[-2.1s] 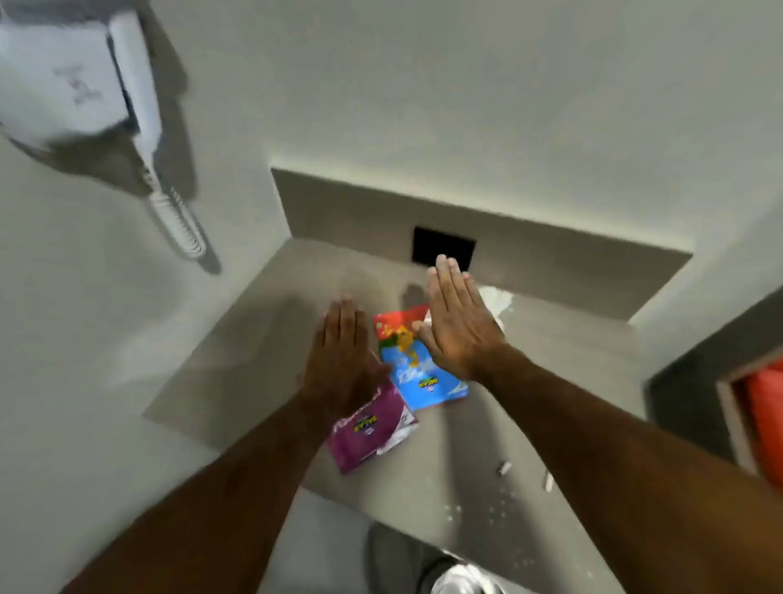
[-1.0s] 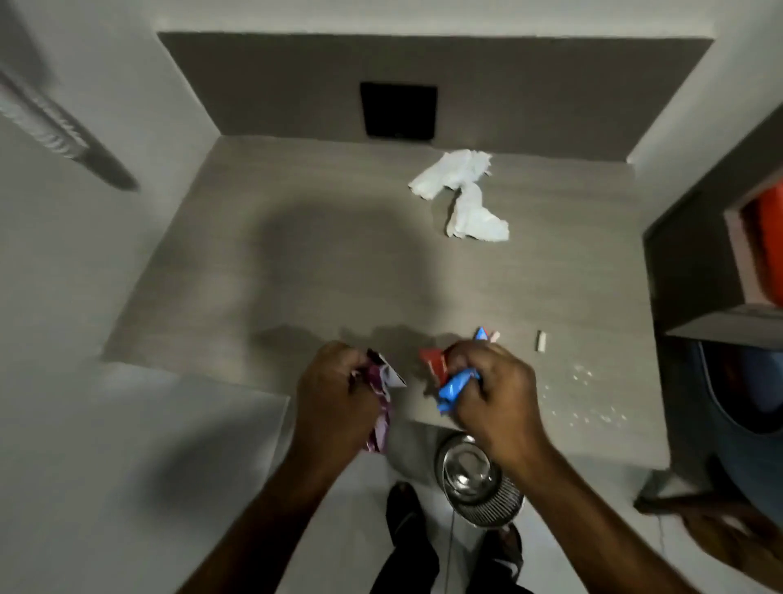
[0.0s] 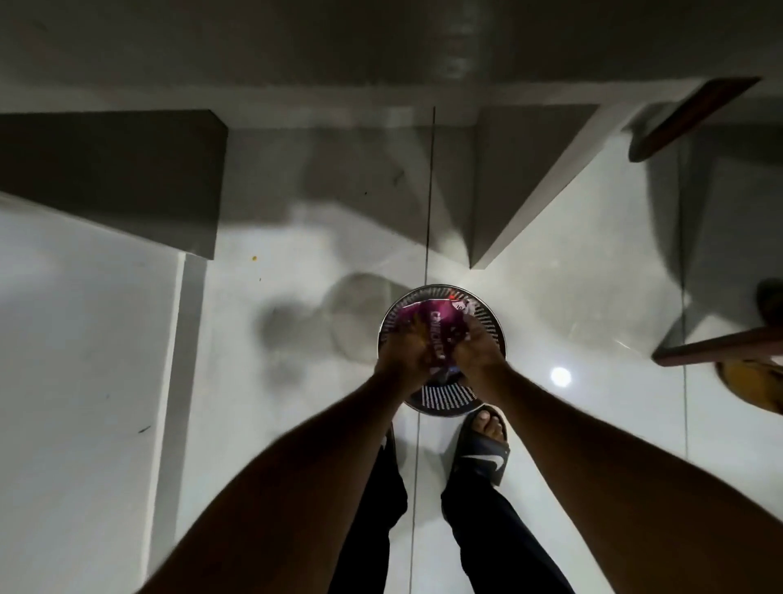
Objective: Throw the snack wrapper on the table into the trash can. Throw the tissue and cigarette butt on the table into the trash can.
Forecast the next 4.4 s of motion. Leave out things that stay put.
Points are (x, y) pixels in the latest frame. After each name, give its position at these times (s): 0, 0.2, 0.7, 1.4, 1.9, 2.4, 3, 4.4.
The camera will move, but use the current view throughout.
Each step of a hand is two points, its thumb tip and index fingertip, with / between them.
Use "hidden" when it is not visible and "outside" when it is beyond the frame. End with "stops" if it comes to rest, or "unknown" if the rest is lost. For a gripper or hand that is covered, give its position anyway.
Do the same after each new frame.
white tissue: hidden hidden hidden hidden hidden outside (430, 332) (408, 331)
white tissue: outside outside outside outside outside outside (467, 360) hidden
left hand: (448, 349)/(426, 317) (416, 353)/(414, 328) unknown

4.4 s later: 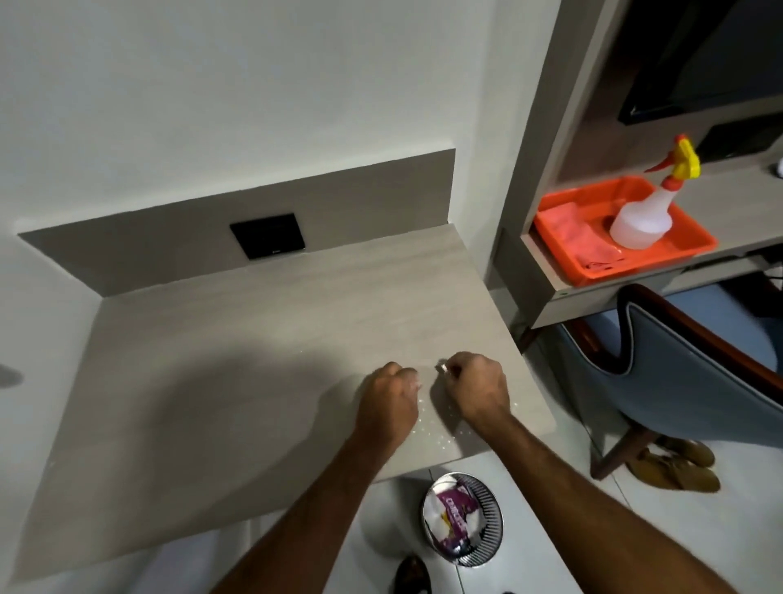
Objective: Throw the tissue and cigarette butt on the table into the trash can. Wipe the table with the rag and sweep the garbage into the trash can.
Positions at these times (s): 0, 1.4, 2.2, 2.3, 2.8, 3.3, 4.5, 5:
pink-red rag: (579, 238) (579, 238) (579, 238) (579, 238) (565, 219) (608, 313) (509, 506) (624, 427)
metal mesh trash can: (461, 519) (461, 519) (461, 519) (461, 519) (461, 519) (461, 519) (454, 509) (484, 522)
left hand: (411, 380)/(413, 387) (510, 516)/(503, 487) (504, 268)/(469, 237) (496, 275)/(458, 245) (488, 283)/(443, 265) (589, 408)/(548, 362) (450, 546)/(448, 546) (461, 522)/(472, 534)
right hand: (449, 368)/(446, 369) (520, 507)/(517, 492) (587, 242)/(594, 232) (592, 234)/(598, 229) (570, 242)/(576, 232) (630, 315)/(623, 302) (512, 510)/(504, 494) (623, 447)/(613, 404)

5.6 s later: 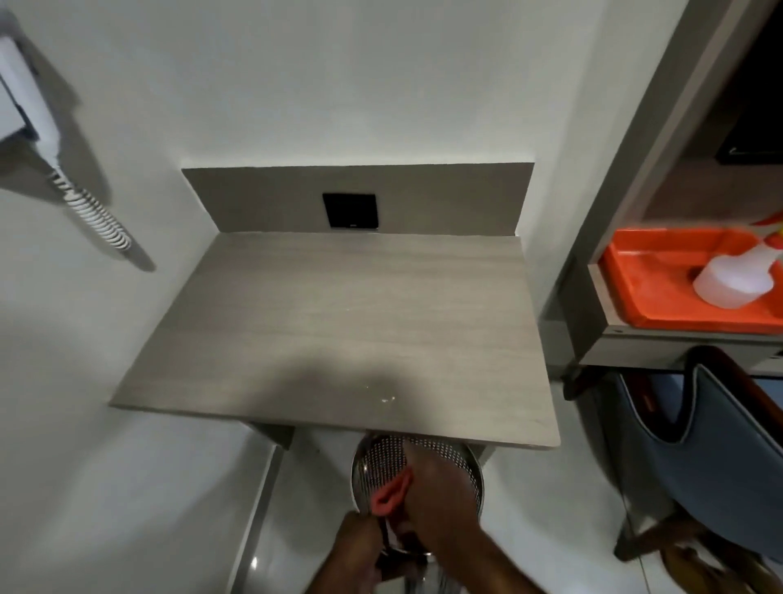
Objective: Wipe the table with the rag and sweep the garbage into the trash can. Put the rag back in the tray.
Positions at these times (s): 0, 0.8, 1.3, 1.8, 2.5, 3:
pink-red rag: (391, 492) (396, 522) (482, 540) (481, 522) (675, 326) (674, 262)
metal mesh trash can: (416, 487) (396, 517) (454, 549) (469, 566) (469, 566) hidden
left hand: (386, 520)/(396, 524) (377, 530)/(381, 540) (449, 554)/(444, 554) (484, 506)/(476, 514) (683, 258)/(704, 229) (658, 240)/(673, 233)
right hand: (403, 474)/(393, 472) (417, 538)/(412, 513) (494, 544)/(491, 539) (496, 583)/(503, 534) (667, 383)/(660, 352) (687, 287)/(682, 280)

